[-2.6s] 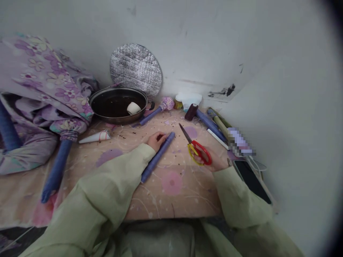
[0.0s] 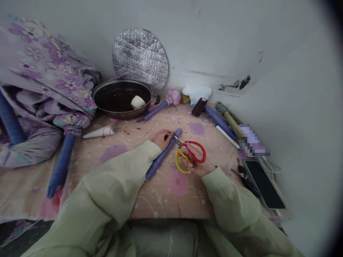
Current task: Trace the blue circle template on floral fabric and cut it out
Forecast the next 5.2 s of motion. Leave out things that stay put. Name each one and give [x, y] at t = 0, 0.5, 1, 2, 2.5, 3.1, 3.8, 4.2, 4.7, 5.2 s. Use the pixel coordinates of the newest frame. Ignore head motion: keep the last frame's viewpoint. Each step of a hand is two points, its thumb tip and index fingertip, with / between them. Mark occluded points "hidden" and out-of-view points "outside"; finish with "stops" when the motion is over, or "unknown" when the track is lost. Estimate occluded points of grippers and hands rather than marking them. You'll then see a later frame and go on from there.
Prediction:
red and yellow scissors: [186, 151] [186, 151] [193, 145] [204, 143] [204, 144] [197, 145] stops
blue thread-wrapped tube: [164, 154] [164, 155] [165, 156] [164, 156] [164, 156] [164, 156] [164, 156] [172, 145] [191, 151] [210, 160]
left hand: [171, 136]/[171, 139] [170, 137]/[169, 140] [172, 138]/[171, 140] [177, 136]/[177, 137] [174, 138]/[174, 139] [175, 137]/[174, 138] [176, 148]/[175, 140] [180, 139]/[180, 129] [199, 142]/[194, 130] [208, 146]/[221, 145]
right hand: [187, 142]/[179, 155] [187, 142]/[180, 156] [194, 136]/[187, 149] [208, 137]/[198, 145] [206, 138]/[198, 146] [200, 147]/[200, 146] [190, 141]/[187, 139] [209, 147]/[205, 144] [180, 182]/[177, 171] [210, 171]/[204, 143]

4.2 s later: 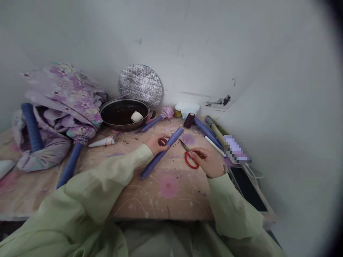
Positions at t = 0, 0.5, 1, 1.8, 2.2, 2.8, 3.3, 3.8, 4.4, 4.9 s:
red and yellow scissors: [189, 154] [189, 154] [189, 154] [189, 154] [189, 154] hidden hidden [187, 151] [192, 147] [191, 141]
blue thread-wrapped tube: [162, 152] [173, 154] [173, 153] [166, 121] [144, 119] [139, 116] [140, 113] [142, 112] stops
left hand: [169, 147]/[170, 138] [176, 146]/[175, 138] [173, 145]/[185, 146] [164, 128]/[166, 119] [145, 116]/[149, 111] [139, 113]/[146, 108] stops
right hand: [192, 153]/[190, 151] [165, 179]/[164, 172] [182, 165]/[179, 146] [184, 111]/[183, 109] [178, 115]/[178, 112] [168, 126]/[168, 125] [171, 122]/[171, 121] [189, 159]/[191, 152] [194, 153]/[200, 150] [194, 149]/[193, 145]

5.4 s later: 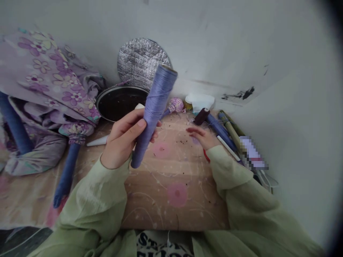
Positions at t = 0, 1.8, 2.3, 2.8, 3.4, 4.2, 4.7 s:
blue thread-wrapped tube: [154, 114] [115, 93] [116, 96] [129, 107] [139, 116] [190, 134] [191, 147]
left hand: [147, 120]/[158, 112] [103, 110]/[121, 99] [104, 111]/[121, 102] [118, 117]/[134, 106] [131, 119]/[144, 111] [188, 147]/[185, 135] [174, 172]/[174, 153]

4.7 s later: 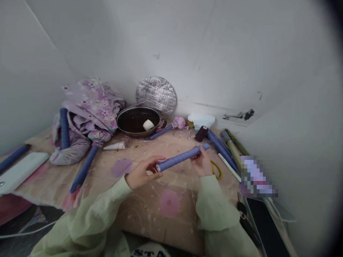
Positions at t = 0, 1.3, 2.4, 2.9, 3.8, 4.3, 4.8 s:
blue thread-wrapped tube: [182, 157] [150, 152] [154, 138] [162, 140] [166, 135] [171, 139] [178, 161]
left hand: [163, 175]/[166, 160] [131, 142]/[135, 142] [141, 123]/[146, 120] [152, 127]/[155, 127] [152, 130]/[158, 128] [160, 136]/[162, 134] [175, 160]/[181, 168]
right hand: [199, 145]/[198, 147] [181, 162]/[177, 159] [176, 165]/[173, 161] [183, 167]/[179, 166] [183, 162]/[181, 166] [186, 148]/[199, 132] [196, 139]/[202, 132]

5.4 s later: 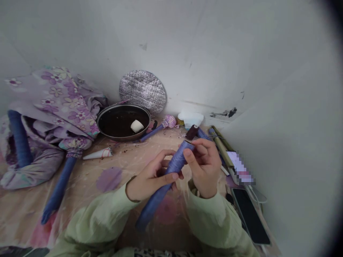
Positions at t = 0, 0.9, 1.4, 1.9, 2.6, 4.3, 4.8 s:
blue thread-wrapped tube: [165, 183] [160, 186] [157, 180] [178, 157] [162, 150] [115, 178] [115, 178]
left hand: [179, 175]/[179, 157] [173, 167]/[181, 156] [172, 165]/[177, 161] [167, 172]/[170, 148] [147, 155]/[149, 144] unknown
right hand: [186, 152]/[192, 144] [183, 154]/[187, 139] [178, 159]/[180, 147] [207, 147]/[205, 141] [181, 149]/[179, 151] [166, 176]/[162, 176] [166, 177]/[163, 176]

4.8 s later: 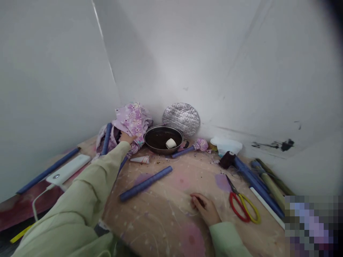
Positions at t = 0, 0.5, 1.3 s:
left hand: [136, 135]/[125, 130] [132, 105]/[130, 103] [151, 125]/[147, 117]

